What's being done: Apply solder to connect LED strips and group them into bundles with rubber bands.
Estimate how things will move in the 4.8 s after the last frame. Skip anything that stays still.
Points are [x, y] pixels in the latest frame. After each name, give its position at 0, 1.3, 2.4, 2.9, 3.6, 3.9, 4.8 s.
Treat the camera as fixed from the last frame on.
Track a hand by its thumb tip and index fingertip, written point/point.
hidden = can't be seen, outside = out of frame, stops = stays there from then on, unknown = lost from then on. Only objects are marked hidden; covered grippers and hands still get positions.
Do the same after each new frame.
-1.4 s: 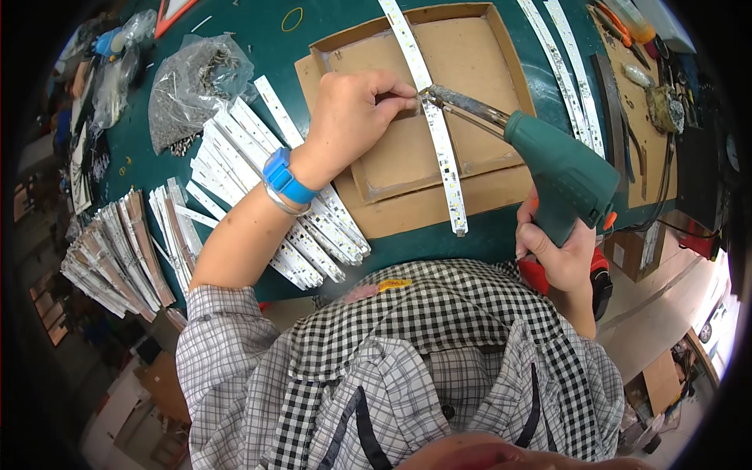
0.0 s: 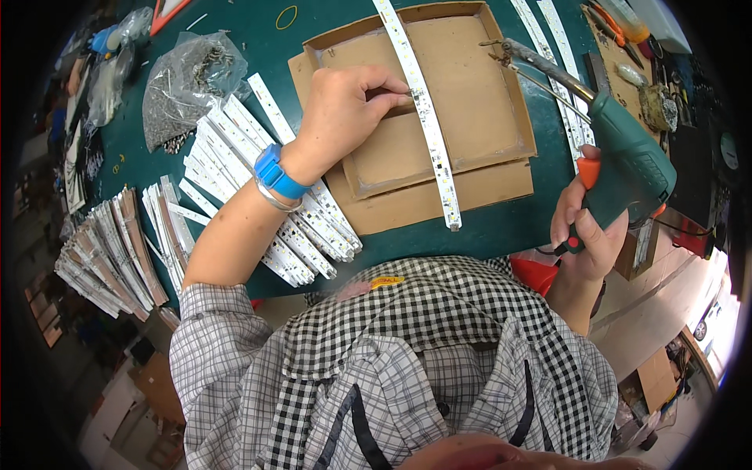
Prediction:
green soldering gun: [629, 153] [579, 81] [498, 144] [525, 156] [526, 147] [522, 132] [519, 128]
white LED strip: [425, 108] [311, 126] hidden hidden hidden hidden hidden
white LED strip: [550, 61] [546, 41] [418, 107] stops
tiny metal component: hidden hidden hidden hidden [411, 158] [451, 180] [444, 175]
left hand: [401, 98]/[402, 87] [360, 234]/[352, 227] [322, 190]/[332, 175] [384, 110]/[382, 101] [410, 168]/[400, 153] [440, 194]/[433, 178] [420, 170]/[425, 159]
right hand: [583, 211]/[583, 142] [572, 110]/[597, 83] [460, 185]/[475, 175] [479, 197]/[497, 160] [461, 186]/[484, 156] [460, 184]/[470, 154] [460, 172]/[464, 158]

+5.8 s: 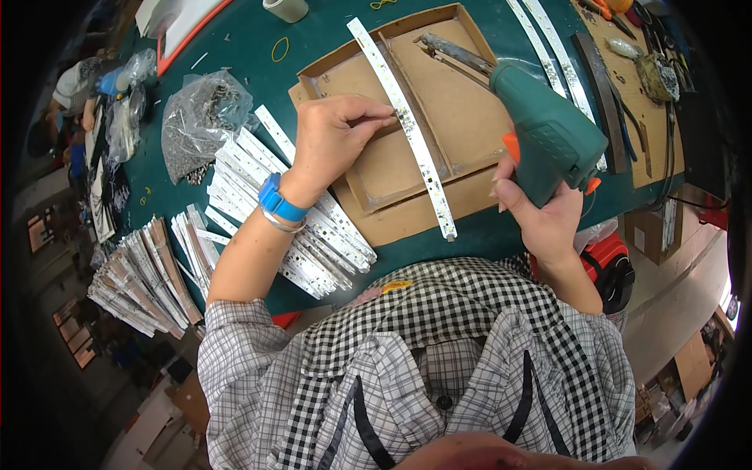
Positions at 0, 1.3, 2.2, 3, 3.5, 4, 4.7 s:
green soldering gun: [549, 129] [562, 160] [559, 157] [608, 72] [591, 77] [626, 79] [485, 103]
white LED strip: [408, 123] [408, 123] [408, 123] [414, 123] [313, 158] [268, 225] hidden
white LED strip: [572, 78] [572, 78] [572, 78] [572, 78] [572, 78] [562, 71] [406, 128]
left hand: [380, 117]/[385, 108] [392, 119]/[393, 109] [392, 118]/[393, 110] [431, 206]/[457, 190] [372, 247]/[365, 238] [307, 275]/[305, 276] [315, 156]/[322, 144]
right hand: [496, 183]/[505, 147] [522, 224]/[531, 167] [523, 220]/[533, 169] [597, 105]/[625, 85] [589, 105]/[609, 77] [601, 115]/[620, 90] [451, 160]/[468, 139]

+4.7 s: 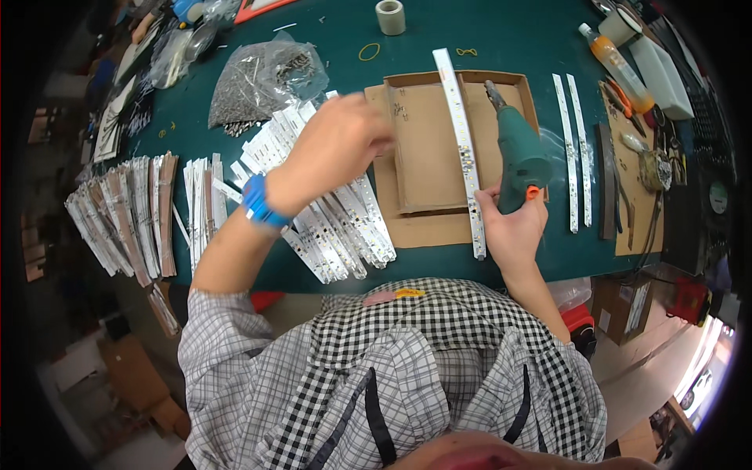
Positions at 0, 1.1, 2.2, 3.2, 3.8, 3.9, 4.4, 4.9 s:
green soldering gun: [522, 155] [544, 192] [562, 205] [558, 214] [631, 211] [643, 212] [611, 193] [568, 211]
left hand: [377, 150]/[388, 142] [442, 155]/[441, 147] [442, 157]/[445, 150] [443, 154]/[444, 148] [435, 153]/[442, 133] [442, 175]/[459, 153] [434, 167]/[437, 147] [449, 152]/[450, 143]
right hand: [482, 192]/[501, 179] [499, 219]/[512, 206] [518, 243]/[529, 218] [527, 256]/[535, 222] [593, 239]/[606, 201] [598, 230]/[617, 201] [566, 223]/[582, 195] [532, 253]/[541, 216]

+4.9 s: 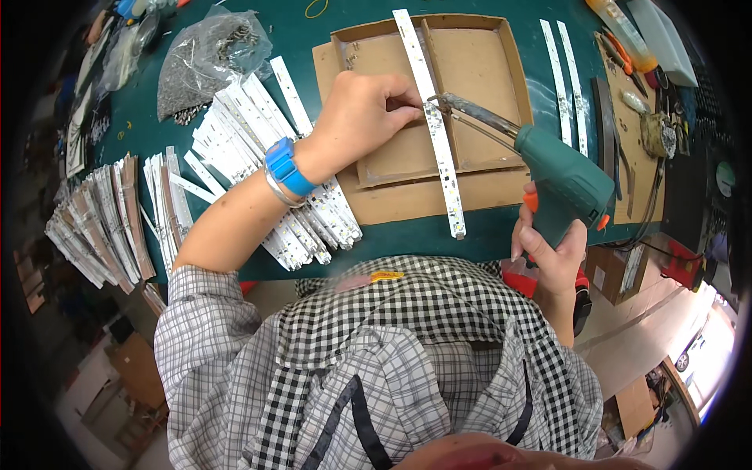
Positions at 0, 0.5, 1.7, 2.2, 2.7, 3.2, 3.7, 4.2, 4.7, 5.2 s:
green soldering gun: [564, 179] [572, 178] [594, 135] [612, 145] [522, 130] [515, 142] [567, 130] [552, 122] [547, 122] [541, 118]
white LED strip: [436, 120] [436, 120] [406, 123] [268, 173] hidden hidden hidden hidden hidden hidden
white LED strip: [562, 100] [562, 100] [562, 100] [531, 102] [420, 114] stops
tiny metal component: hidden hidden hidden hidden hidden hidden [457, 170] [454, 177] [451, 184] [450, 184]
left hand: [416, 110]/[418, 99] [416, 110]/[416, 101] [425, 222]/[432, 212] [298, 240]/[310, 224] [296, 215]/[312, 200] [351, 56]/[348, 50] [438, 161]/[431, 142] [453, 201]/[460, 183] [430, 193]/[435, 182] [432, 192]/[440, 185]
right hand: [521, 229]/[532, 183] [530, 228]/[540, 176] [571, 151]/[601, 133] [548, 173]/[584, 138] [454, 173]/[478, 156] [461, 172]/[487, 156] [475, 173]/[513, 124] [465, 181]/[504, 124] [457, 183]/[500, 118] [454, 182]/[496, 116]

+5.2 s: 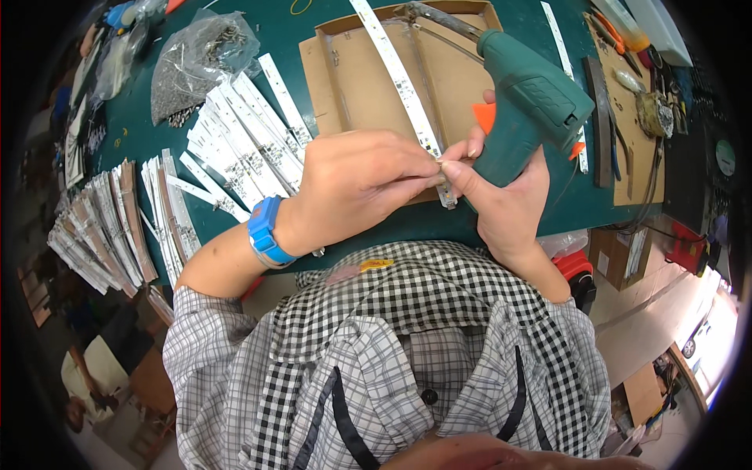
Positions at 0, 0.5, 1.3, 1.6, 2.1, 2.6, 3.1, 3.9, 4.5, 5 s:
green soldering gun: [531, 96] [494, 114] [479, 114] [540, 124] [542, 139] [567, 135] [647, 142] [627, 120] [521, 107] [522, 126]
white LED strip: [409, 98] [412, 94] [413, 94] [415, 95] [415, 95] [415, 95] [415, 95] [286, 157] hidden hidden
white LED strip: [568, 70] [568, 70] [568, 70] [568, 70] [568, 70] [568, 70] [568, 70] [539, 80] [419, 96] [418, 97]
tiny metal component: [441, 167] [396, 81] [400, 83] [401, 83] [401, 82] [401, 82] hidden hidden hidden hidden
left hand: [423, 176]/[430, 167] [384, 82]/[385, 73] stops
right hand: [446, 165]/[486, 98] [446, 157]/[456, 131] [441, 163]/[456, 133] [481, 180]/[494, 136] [498, 197]/[509, 157] [520, 196]/[528, 147] [599, 149]/[624, 136] [569, 144]/[597, 121] [455, 151]/[479, 135] [470, 163]/[485, 149]

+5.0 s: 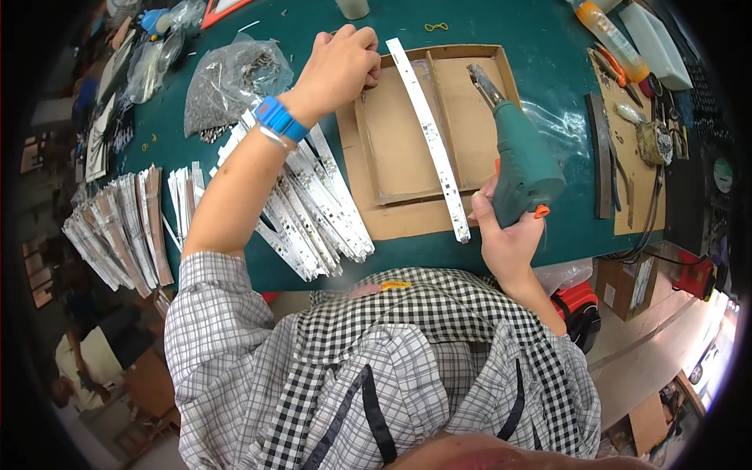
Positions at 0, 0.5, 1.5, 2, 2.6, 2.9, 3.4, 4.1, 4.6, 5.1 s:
green soldering gun: [524, 162] [546, 161] [545, 142] [542, 148] [541, 147] [545, 160] [542, 162] [558, 190] [549, 180] [565, 178]
tiny metal component: hidden hidden [466, 171] [466, 182] [420, 128] [419, 125] stops
left hand: [366, 76]/[370, 70] [362, 82]/[359, 76] [462, 164]/[460, 173] [455, 189]/[457, 176] [406, 132]/[409, 122] [405, 124]/[407, 116] [404, 129]/[409, 119] [411, 125]/[413, 116] stops
right hand: [477, 196]/[491, 183] [492, 191]/[504, 185] [466, 180]/[499, 131] [470, 188]/[496, 140] [488, 182]/[497, 161] [494, 197]/[505, 172] [487, 202]/[509, 159] [515, 232]/[533, 187] [504, 229]/[520, 193] [515, 228]/[535, 188]

